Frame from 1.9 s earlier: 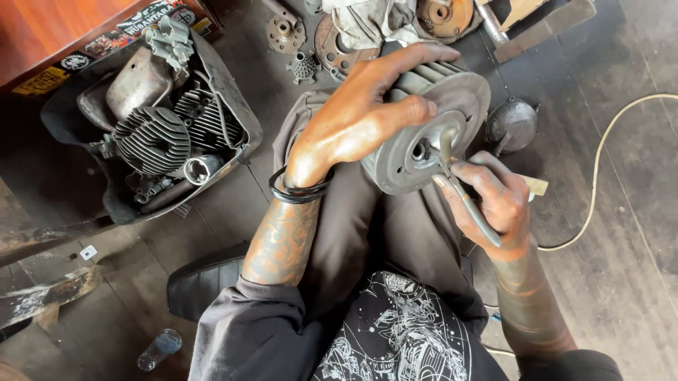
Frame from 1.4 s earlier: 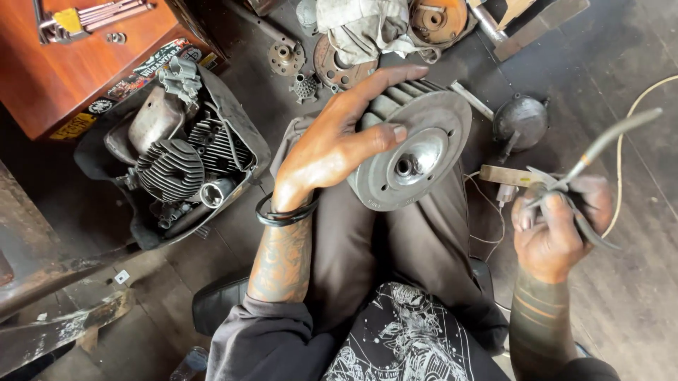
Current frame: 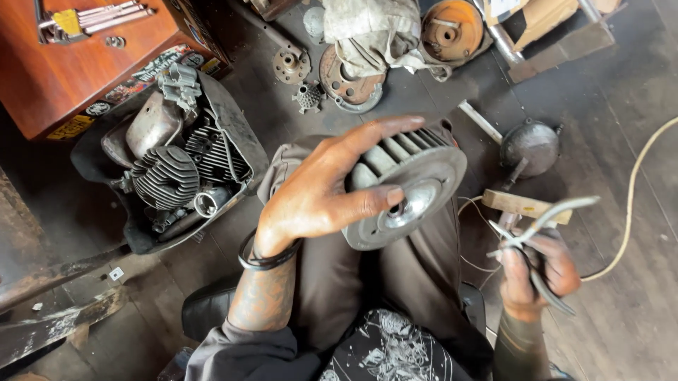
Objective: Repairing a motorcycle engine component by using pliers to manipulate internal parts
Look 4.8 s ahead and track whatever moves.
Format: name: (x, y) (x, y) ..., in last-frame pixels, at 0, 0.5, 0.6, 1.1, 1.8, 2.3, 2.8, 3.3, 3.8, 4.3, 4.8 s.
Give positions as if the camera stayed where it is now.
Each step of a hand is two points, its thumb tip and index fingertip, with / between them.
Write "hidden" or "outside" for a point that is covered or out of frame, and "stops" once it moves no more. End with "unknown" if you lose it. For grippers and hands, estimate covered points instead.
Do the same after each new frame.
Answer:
round finned metal cylinder head: (406, 188) (406, 210) (406, 211) (408, 228) (419, 224) (416, 226) (419, 220) (418, 217) (422, 219) stops
grey-handled needle-nose pliers: (535, 243) (502, 274) (500, 289) (491, 292) (457, 282) (464, 280) (462, 278) (458, 272) (462, 282) (464, 272) (457, 287)
left hand: (399, 199)/(416, 126) (406, 249)/(376, 148) (405, 252)/(358, 160) (389, 251)/(382, 164) (404, 234)/(442, 158) (398, 281)/(374, 193) (403, 279)/(373, 202) (400, 281)/(372, 200) (408, 284)/(375, 191) (407, 281)/(376, 190) (414, 277)/(376, 190)
right hand: (511, 253)/(522, 244) (476, 266)/(484, 262) (468, 274)/(476, 268) (453, 276)/(467, 268) (431, 264)/(438, 261) (431, 263)/(441, 256) (429, 260)/(438, 254) (426, 253)/(438, 251) (429, 258)/(440, 255) (432, 254)/(447, 251) (430, 264)/(436, 257)

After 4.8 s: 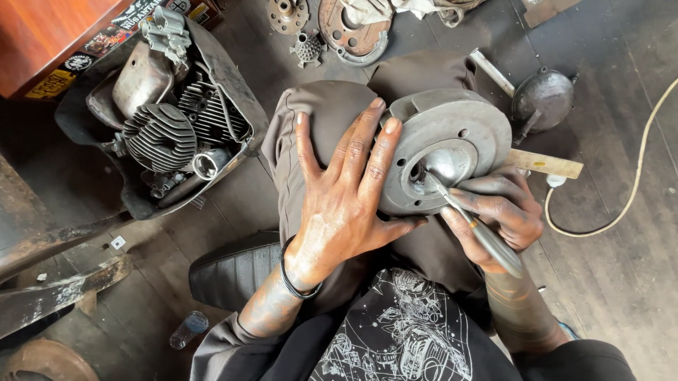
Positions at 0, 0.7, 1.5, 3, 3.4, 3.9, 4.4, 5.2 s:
grey-handled needle-nose pliers: (476, 225) (489, 212) (493, 204) (475, 225) (488, 207) (486, 211) (482, 207) (471, 221)
right hand: (447, 204)/(453, 197) (462, 196)/(466, 192) (470, 190)/(470, 183) (445, 196)/(455, 191) (459, 186)/(459, 191) (459, 185)/(460, 191) (458, 185)/(464, 185) (447, 196)/(450, 198)

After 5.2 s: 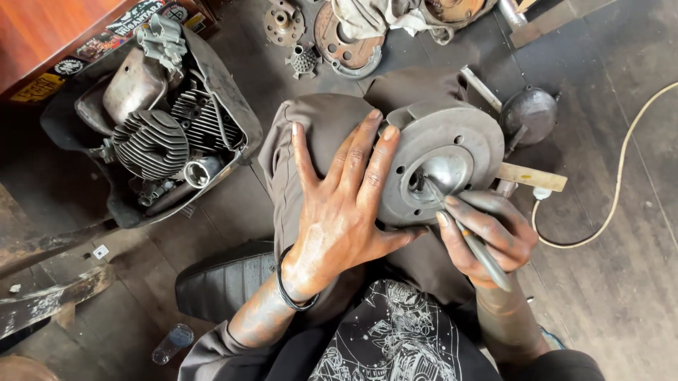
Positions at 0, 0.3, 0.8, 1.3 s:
grey-handled needle-nose pliers: (466, 232) (461, 233) (473, 227) (511, 212)
right hand: (442, 207)/(446, 209) (438, 211)/(439, 215) (441, 204)/(442, 210) (480, 194)/(485, 187)

